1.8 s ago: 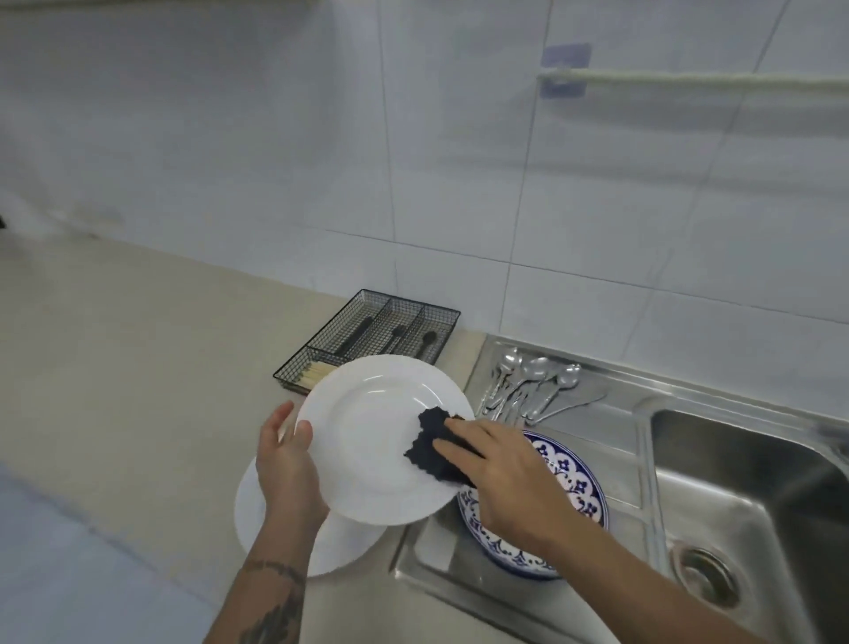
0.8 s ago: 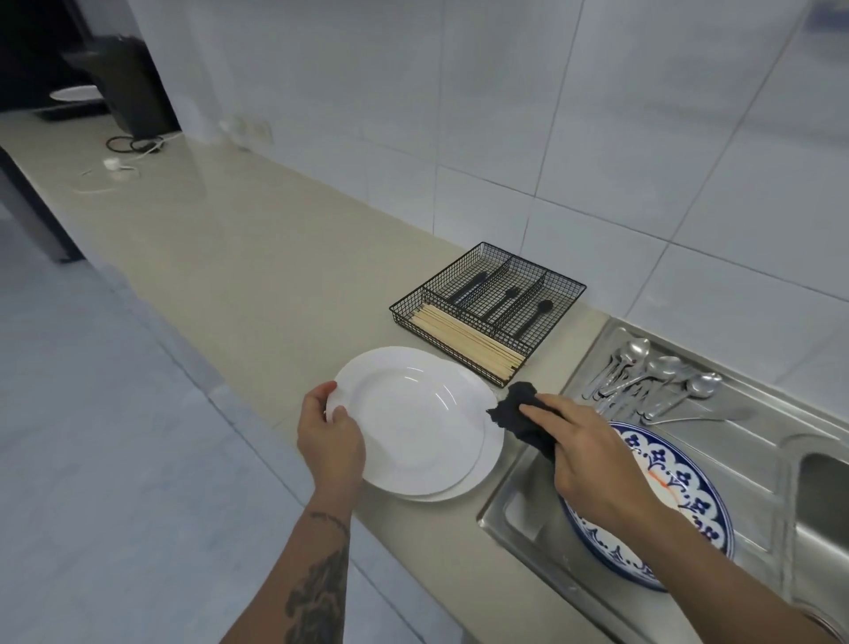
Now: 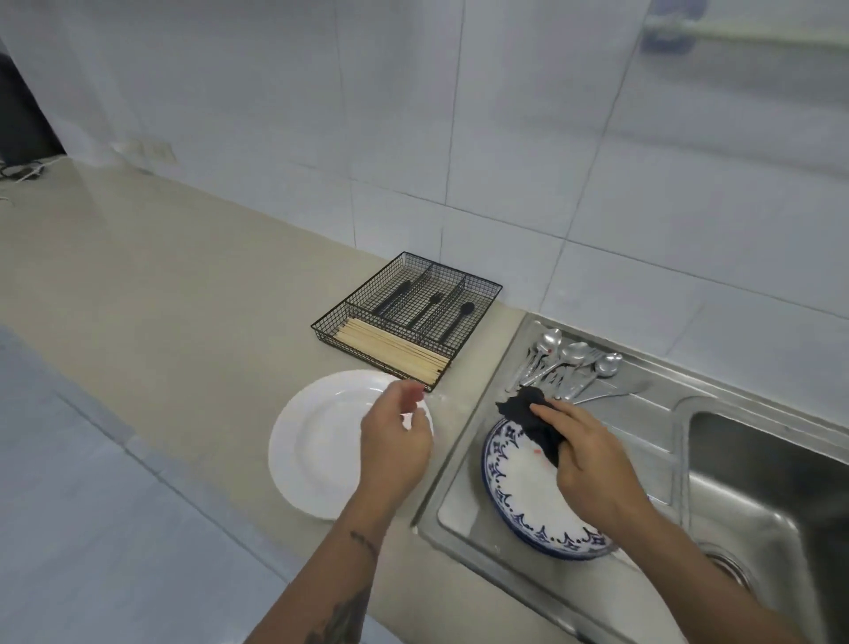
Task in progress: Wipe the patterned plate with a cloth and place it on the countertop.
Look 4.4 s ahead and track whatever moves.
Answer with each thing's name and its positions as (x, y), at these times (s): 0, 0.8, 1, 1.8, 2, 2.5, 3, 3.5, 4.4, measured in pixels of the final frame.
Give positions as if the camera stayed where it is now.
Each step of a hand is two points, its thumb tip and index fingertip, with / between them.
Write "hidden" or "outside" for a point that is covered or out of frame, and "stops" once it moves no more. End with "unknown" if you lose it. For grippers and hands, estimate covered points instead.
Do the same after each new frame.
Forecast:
blue patterned plate: (557, 483) (557, 483) (557, 483) (551, 472) (554, 470) (561, 473) (636, 445) outside outside
black cloth: (533, 417) (649, 494) (651, 502) (638, 501) (632, 504) (630, 510) (686, 506) (827, 590) outside
left hand: (419, 408)/(425, 388) (494, 469)/(474, 425) (489, 465)/(473, 420) (484, 442)/(477, 413) (487, 439)/(483, 406) (496, 448)/(494, 403) (567, 426)/(549, 373) (764, 456)/(794, 405) outside
right hand: (568, 442)/(534, 405) (689, 532)/(649, 482) (691, 538)/(651, 489) (669, 534)/(634, 488) (665, 537)/(630, 491) (653, 542)/(626, 496) (724, 556)/(687, 498) outside/(821, 574) outside

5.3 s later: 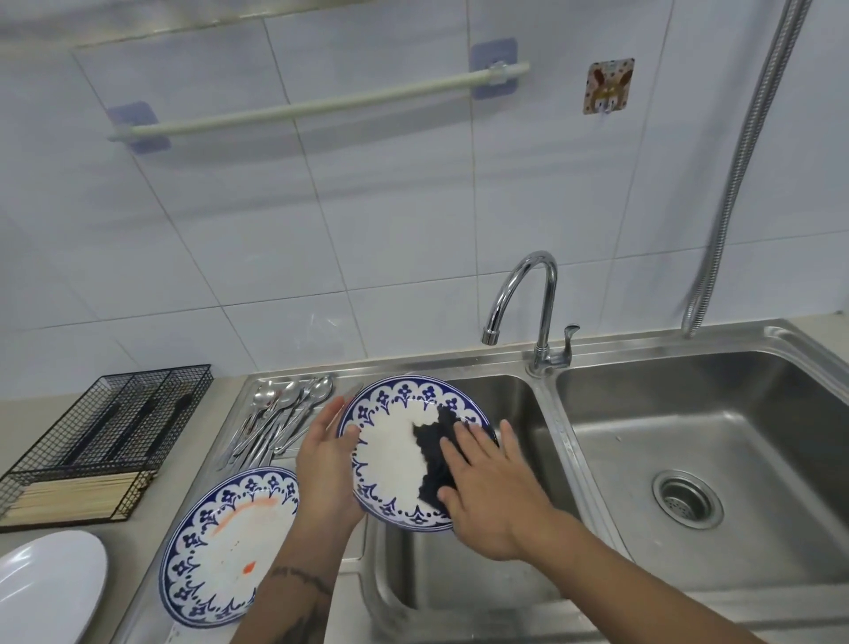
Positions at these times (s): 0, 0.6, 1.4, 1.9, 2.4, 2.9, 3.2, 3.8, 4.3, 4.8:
blue patterned plate: (417, 453) (370, 428) (320, 408) (303, 405) (320, 418) (318, 422) (316, 404) (349, 366) (320, 371) (312, 398)
black cloth: (440, 458) (346, 443) (288, 446) (344, 398) (347, 364) (305, 357) (335, 363) (346, 383) (318, 344) (337, 345)
left hand: (358, 434)/(348, 398) (316, 405)/(313, 374) (265, 390)/(258, 365) (271, 400)/(275, 357) (294, 372)/(289, 337) (287, 368)/(286, 338) (267, 363)/(267, 335) (295, 347)/(300, 329) (278, 345)/(271, 320) (293, 359)/(282, 314)
right hand: (442, 481)/(444, 430) (341, 475)/(350, 421) (288, 483)/(289, 437) (354, 418)/(334, 407) (359, 421)/(341, 358) (304, 401)/(300, 332) (339, 402)/(341, 333) (340, 441)/(332, 378) (310, 376)/(305, 323) (343, 351)/(343, 307)

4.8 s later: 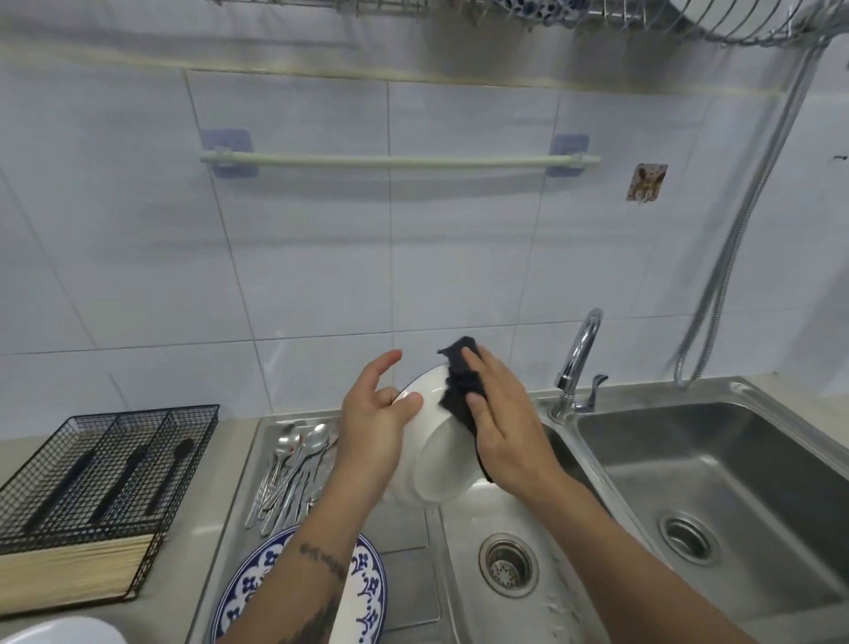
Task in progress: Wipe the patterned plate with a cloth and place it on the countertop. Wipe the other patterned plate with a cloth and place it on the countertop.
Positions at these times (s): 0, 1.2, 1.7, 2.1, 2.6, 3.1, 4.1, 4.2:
blue patterned plate: (438, 440) (427, 447) (345, 474) (183, 570) outside outside outside outside
blue patterned plate: (302, 598) (302, 598) (302, 598) (302, 598) (302, 598) (302, 598) (300, 617) (304, 614)
black cloth: (463, 385) (460, 433) (363, 463) (183, 611) outside (152, 634) (339, 540) (356, 554)
left hand: (415, 398)/(405, 352) (378, 416)/(368, 378) (277, 457)/(267, 425) (38, 617)/(22, 584) outside outside outside/(200, 613) outside/(206, 611)
right hand: (473, 391)/(465, 348) (460, 446)/(448, 426) (367, 502)/(343, 457) (247, 597)/(167, 597) (180, 621)/(89, 622) (220, 609)/(144, 615) (378, 543)/(332, 523) (397, 552)/(351, 535)

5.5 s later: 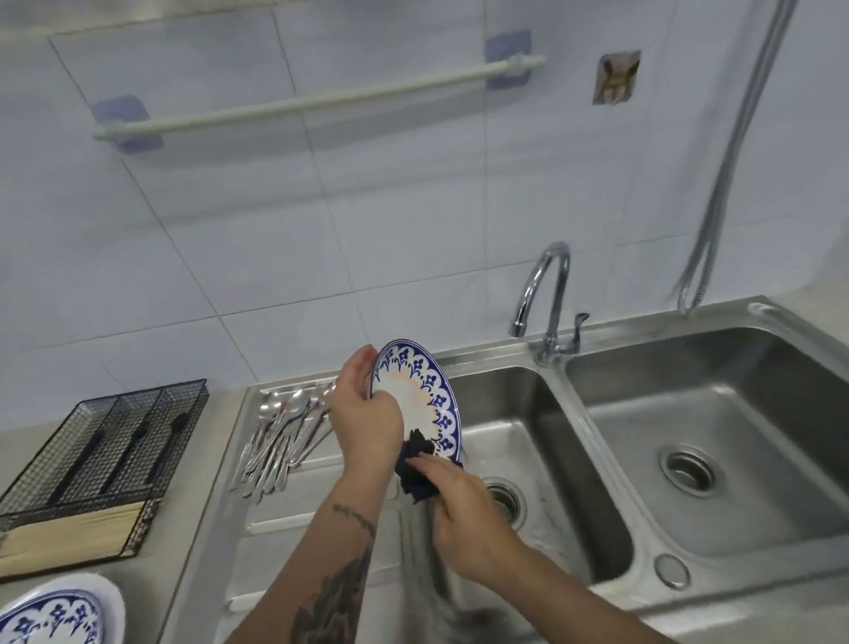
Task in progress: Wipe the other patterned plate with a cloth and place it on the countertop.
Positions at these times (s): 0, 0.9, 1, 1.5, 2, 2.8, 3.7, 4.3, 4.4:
blue patterned plate: (414, 412) (455, 387) (442, 396) (404, 411) (374, 426) (371, 416) (361, 411) (357, 436) (361, 445)
black cloth: (418, 466) (452, 442) (444, 447) (444, 390) (405, 393) (332, 430) (353, 444) (385, 389) (375, 378)
left hand: (376, 406)/(371, 351) (416, 380)/(416, 333) (394, 388)/(390, 345) (355, 412)/(338, 364) (323, 414)/(307, 374) (302, 397)/(289, 371) (301, 413)/(299, 393) (326, 405)/(322, 370) (332, 395)/(325, 363)
right hand: (443, 501)/(407, 459) (476, 471)/(441, 434) (451, 470)/(422, 430) (430, 427)/(423, 376) (391, 426)/(384, 376) (317, 475)/(298, 423) (382, 469)/(352, 450) (410, 424)/(375, 378) (416, 429)/(380, 371)

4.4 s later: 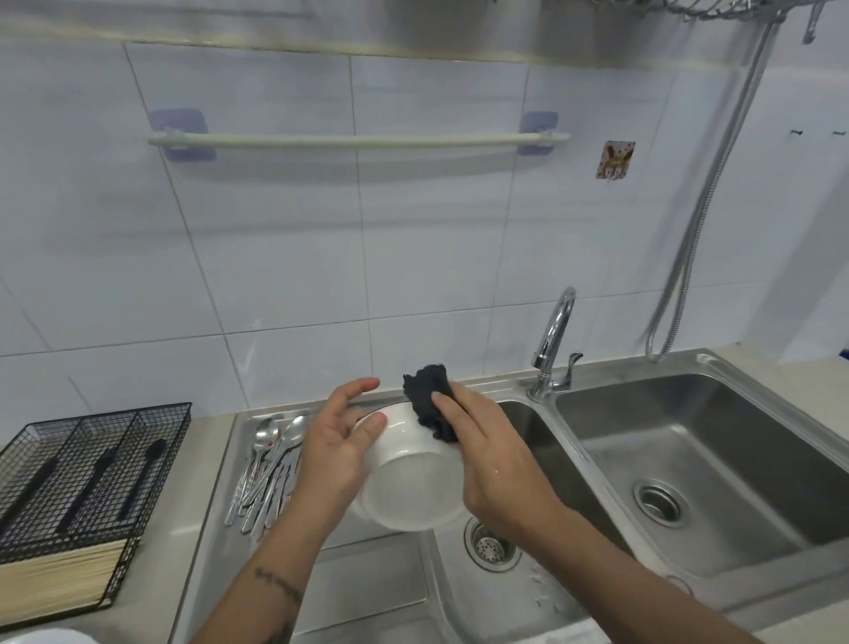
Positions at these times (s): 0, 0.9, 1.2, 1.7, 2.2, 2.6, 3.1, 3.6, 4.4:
blue patterned plate: (411, 467) (423, 451) (431, 421) (429, 440) (412, 419) (427, 403) (410, 432) (395, 435) (391, 439)
black cloth: (431, 400) (431, 385) (479, 424) (439, 369) (477, 435) (436, 428) (415, 362) (435, 425) (422, 492)
left hand: (388, 416)/(381, 383) (370, 397)/(369, 384) (366, 396)/(370, 384) (381, 399)/(386, 384) (350, 391)/(352, 377) (378, 383)/(377, 369) (378, 381)/(364, 366) (382, 399)/(375, 355) (337, 449)/(319, 394)
right hand: (470, 451)/(438, 392) (438, 421)/(436, 361) (474, 462)/(484, 410) (441, 398)/(436, 347) (469, 415)/(468, 377) (422, 467)/(438, 410) (414, 378)/(407, 337) (429, 408)/(421, 383) (420, 477)/(412, 465)

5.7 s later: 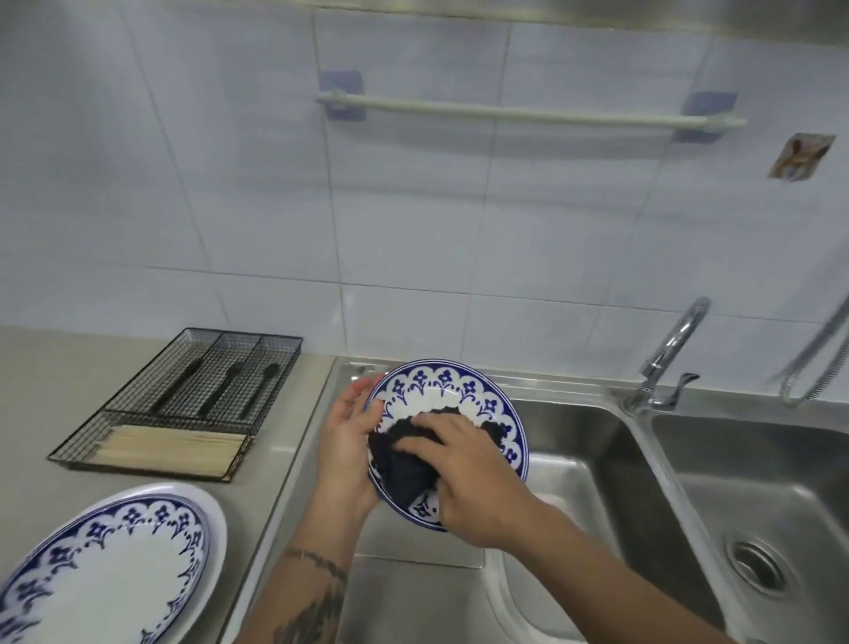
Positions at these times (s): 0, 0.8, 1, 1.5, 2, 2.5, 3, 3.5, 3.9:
blue patterned plate: (446, 444) (111, 576) (108, 578) (89, 592) (97, 591) (101, 588) (101, 588) (101, 588) (86, 607)
black cloth: (418, 455) (257, 518) (267, 521) (306, 514) (345, 522) (347, 544) (369, 534) stops
left hand: (387, 408)/(381, 380) outside outside outside outside outside outside (29, 529)/(63, 522) (16, 550)/(47, 531)
right hand: (437, 484)/(396, 437) (267, 516)/(218, 495) (268, 525)/(224, 502) (310, 526)/(274, 496) (340, 540)/(332, 502) (306, 531)/(296, 491) (240, 590)/(260, 560) (188, 573)/(225, 555) (170, 584)/(220, 562)

